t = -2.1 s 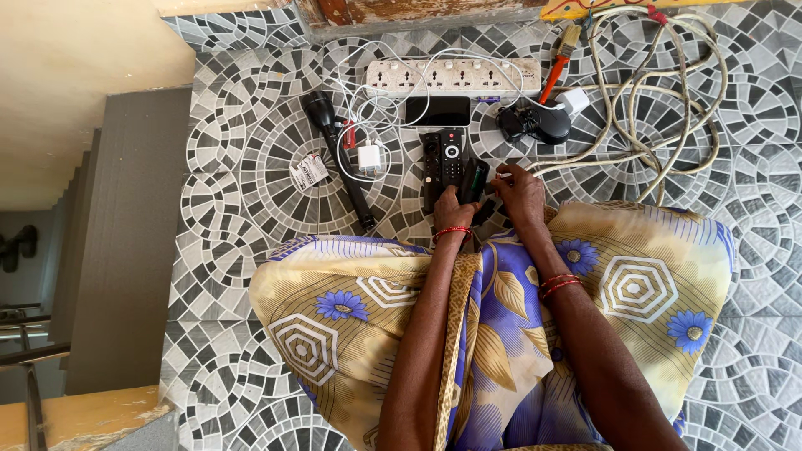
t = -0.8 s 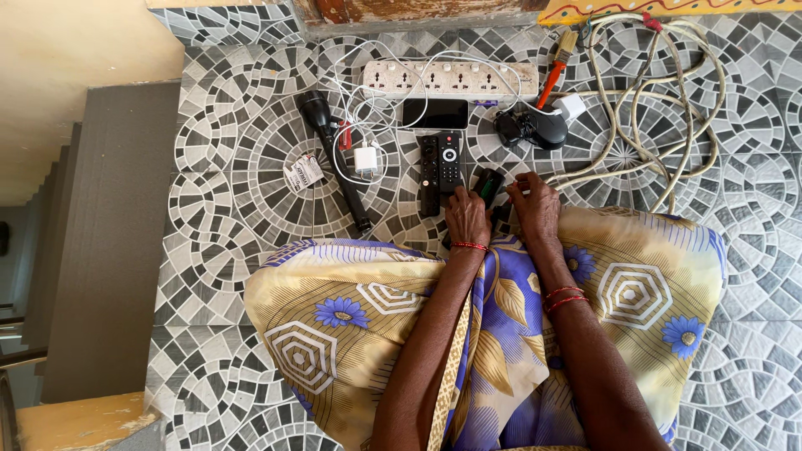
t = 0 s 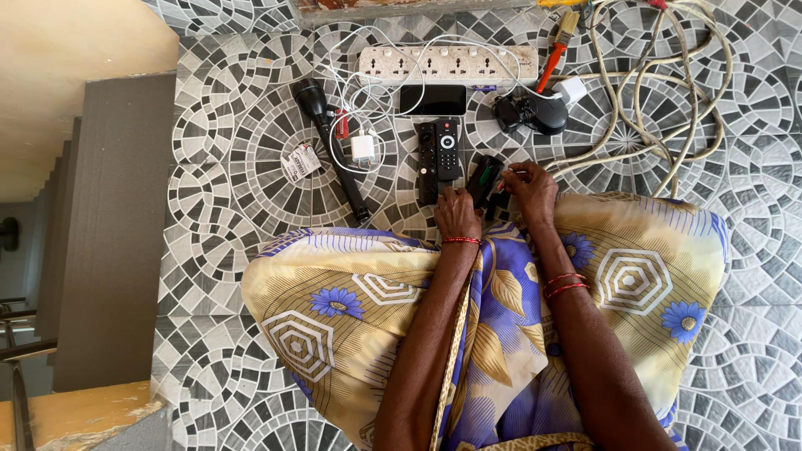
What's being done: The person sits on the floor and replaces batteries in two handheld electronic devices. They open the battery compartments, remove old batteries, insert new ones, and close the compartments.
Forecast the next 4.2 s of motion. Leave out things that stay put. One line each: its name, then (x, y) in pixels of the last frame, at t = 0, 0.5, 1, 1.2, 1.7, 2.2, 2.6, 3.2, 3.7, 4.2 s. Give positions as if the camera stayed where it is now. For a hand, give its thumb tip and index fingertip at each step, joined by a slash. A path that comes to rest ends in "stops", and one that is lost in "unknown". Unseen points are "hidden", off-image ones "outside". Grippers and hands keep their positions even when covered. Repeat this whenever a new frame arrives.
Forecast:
long black remote-like device: (480, 185) (484, 185) (484, 185) (484, 182) (489, 170) (489, 170) (489, 170) (483, 177) (476, 168) (477, 171)
small red battery: (500, 184) (500, 185) (504, 174) (510, 172) (494, 175) (473, 169) (484, 173) (499, 168) (487, 162) (486, 167)
left hand: (471, 212)/(460, 194) (468, 210)/(462, 197) (473, 215)/(464, 197) (471, 215)/(461, 196) (493, 178)/(492, 166) (466, 172)/(470, 170) (479, 178)/(480, 176) (469, 203)/(463, 196) (480, 193)/(475, 195) (483, 201)/(474, 197)
right hand: (504, 174)/(510, 169) (504, 177)/(509, 171) (514, 166)/(513, 163) (517, 162)/(518, 161) (504, 170)/(499, 166) (519, 203)/(518, 190) (524, 190)/(525, 184) (508, 156)/(508, 155) (491, 152)/(494, 149) (487, 155)/(491, 151)

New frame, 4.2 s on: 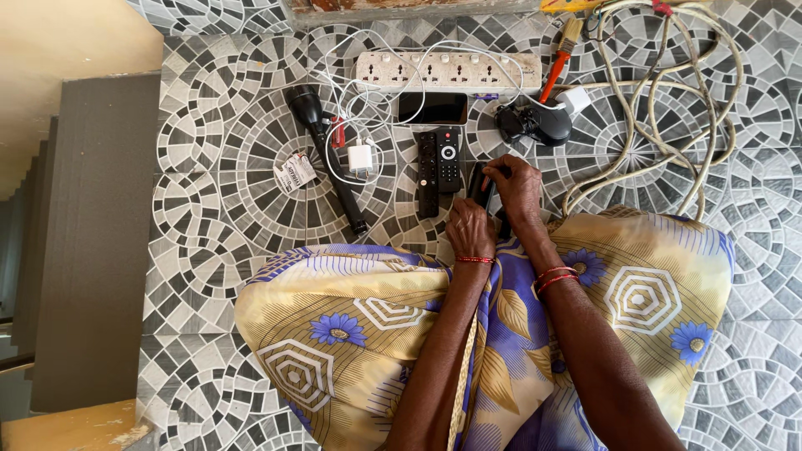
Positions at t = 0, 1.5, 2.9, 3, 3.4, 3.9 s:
long black remote-like device: (479, 190) (483, 189) (481, 194) (481, 190) (485, 194) (499, 191)
small red battery: (486, 183) (488, 203) (507, 211) stops
small dark battery: hidden hidden (515, 185) (515, 185) (525, 187) (532, 182)
right hand: (487, 169)/(491, 165) (501, 179)/(492, 173) (506, 201)/(522, 183) (507, 203)/(521, 183) (511, 188)/(524, 173) (523, 188)/(535, 176)

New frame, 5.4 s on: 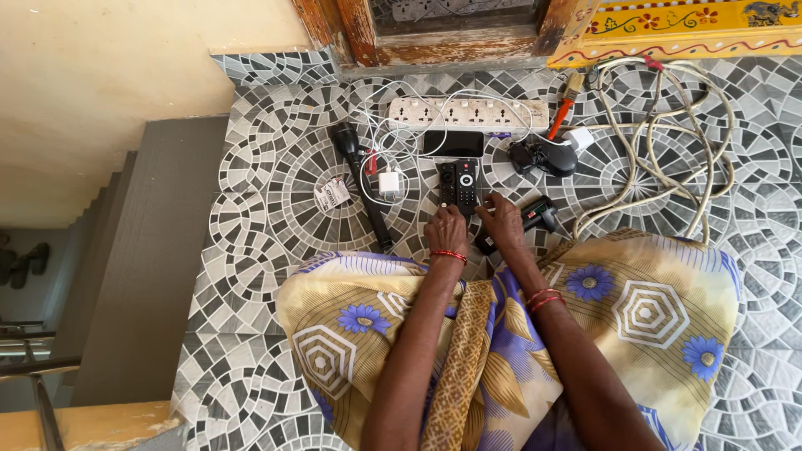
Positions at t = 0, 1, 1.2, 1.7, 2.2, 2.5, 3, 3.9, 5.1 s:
black remote with white ring button: (466, 187) (468, 185) (469, 185) (466, 186) (474, 181) (479, 174) (472, 178) (482, 188) (481, 199)
left hand: (456, 224)/(450, 214) (457, 196)/(450, 204) (441, 179)/(458, 196) (439, 168)/(467, 176) (447, 181)/(441, 178) (476, 205)/(475, 182) (474, 200)/(472, 185) (489, 206)/(468, 179) (491, 212)/(475, 188)
right hand: (479, 208)/(486, 198) (467, 206)/(483, 196) (495, 199)/(484, 199) (502, 201)/(473, 201) (500, 203)/(479, 198) (504, 205)/(490, 203) (497, 204)/(483, 205) (495, 192)/(486, 189) (489, 201)/(480, 199)

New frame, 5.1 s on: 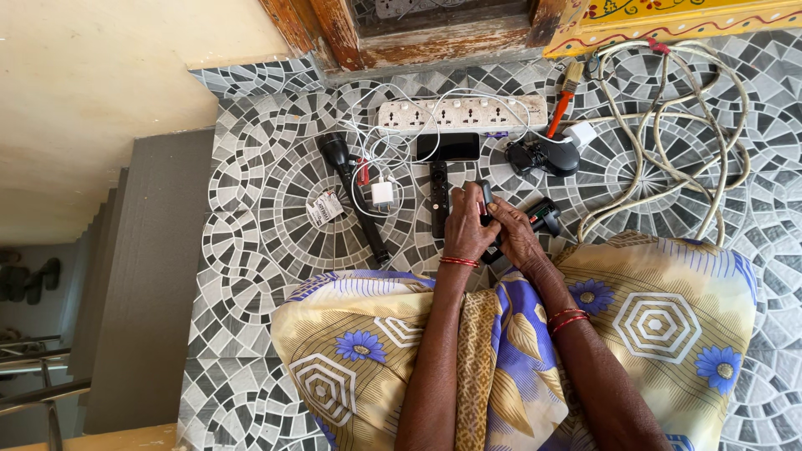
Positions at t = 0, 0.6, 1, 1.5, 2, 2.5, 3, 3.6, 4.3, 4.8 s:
black remote with white ring button: (485, 207) (489, 219) (507, 202) (508, 202) (508, 198) (509, 198) (507, 198) (505, 194) (493, 194) (489, 201)
left hand: (496, 219)/(478, 196) (467, 196)/(466, 189) (494, 216)/(491, 206) (503, 222)/(498, 205) (503, 227)/(501, 208) (506, 228)/(502, 210) (509, 226)/(501, 217) (476, 220)/(472, 198) (474, 202)/(460, 188) (476, 202)/(457, 182)
right hand: (494, 206)/(485, 203) (501, 205)/(491, 192) (515, 193)/(512, 196) (514, 194)/(513, 199) (515, 189)/(512, 195) (514, 191)/(509, 190) (510, 193)/(506, 190) (519, 185)/(529, 161) (509, 199)/(520, 183) (498, 208)/(501, 194)

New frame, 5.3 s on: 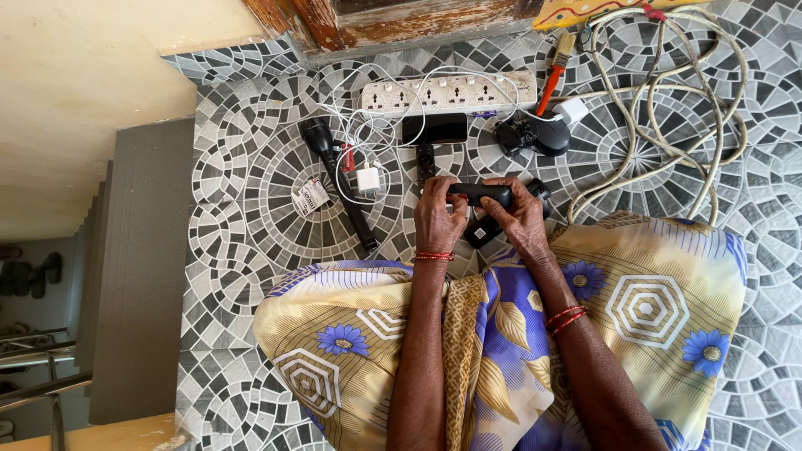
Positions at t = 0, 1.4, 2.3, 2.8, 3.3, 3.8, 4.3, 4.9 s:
black remote with white ring button: (477, 195) (480, 181) (472, 206) (476, 207) (482, 215) (484, 213) stops
left hand: (455, 196)/(454, 181) (448, 180)/(454, 173) (464, 182)/(478, 187) (468, 183)/(478, 197) (468, 187)/(483, 200) (473, 186)/(489, 190) (478, 190)/(489, 187) (474, 185)/(489, 184)
right hand: (486, 201)/(486, 186) (502, 185)/(504, 175) (476, 206)/(480, 196) (483, 215)/(487, 203) (493, 199)/(495, 191) (494, 213)/(493, 197) (493, 198)/(497, 186) (486, 212)/(492, 186)

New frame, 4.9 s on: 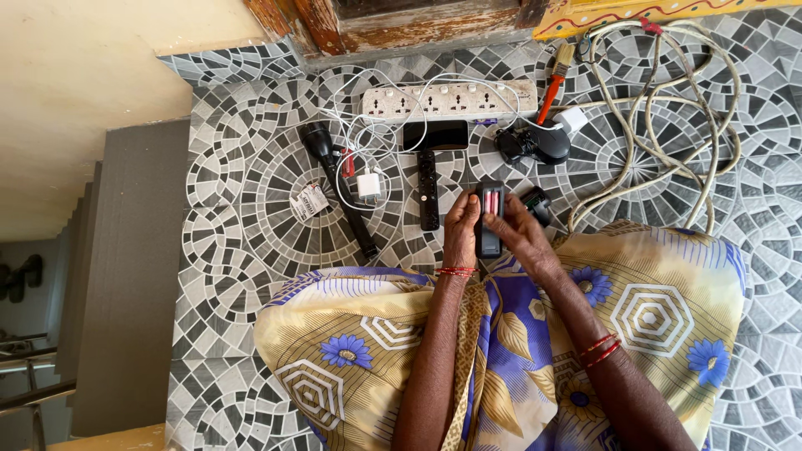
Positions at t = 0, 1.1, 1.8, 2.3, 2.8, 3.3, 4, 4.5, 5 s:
black remote with white ring button: (489, 219) (498, 220) (493, 223) (491, 220) (494, 217) (544, 193) (551, 198) (473, 219) (479, 208)
small red battery: (487, 203) (492, 209) (489, 215) (477, 213) (466, 211) (397, 206) (457, 240) hidden hidden
left hand: (475, 193)/(490, 192) (488, 219)/(486, 207) (486, 207)/(479, 192) (482, 209)/(477, 198) (463, 193)/(459, 189) (388, 192)/(381, 184) (450, 217)/(455, 217) (439, 217)/(439, 211) (454, 211)/(458, 200)
right hand: (487, 220)/(493, 194) (494, 234)/(498, 201) (483, 228)/(485, 204) (481, 230)/(486, 196) (490, 216)/(491, 197) (550, 181)/(544, 177) (566, 179)/(552, 178) (477, 208)/(477, 205) (489, 197)/(484, 197)

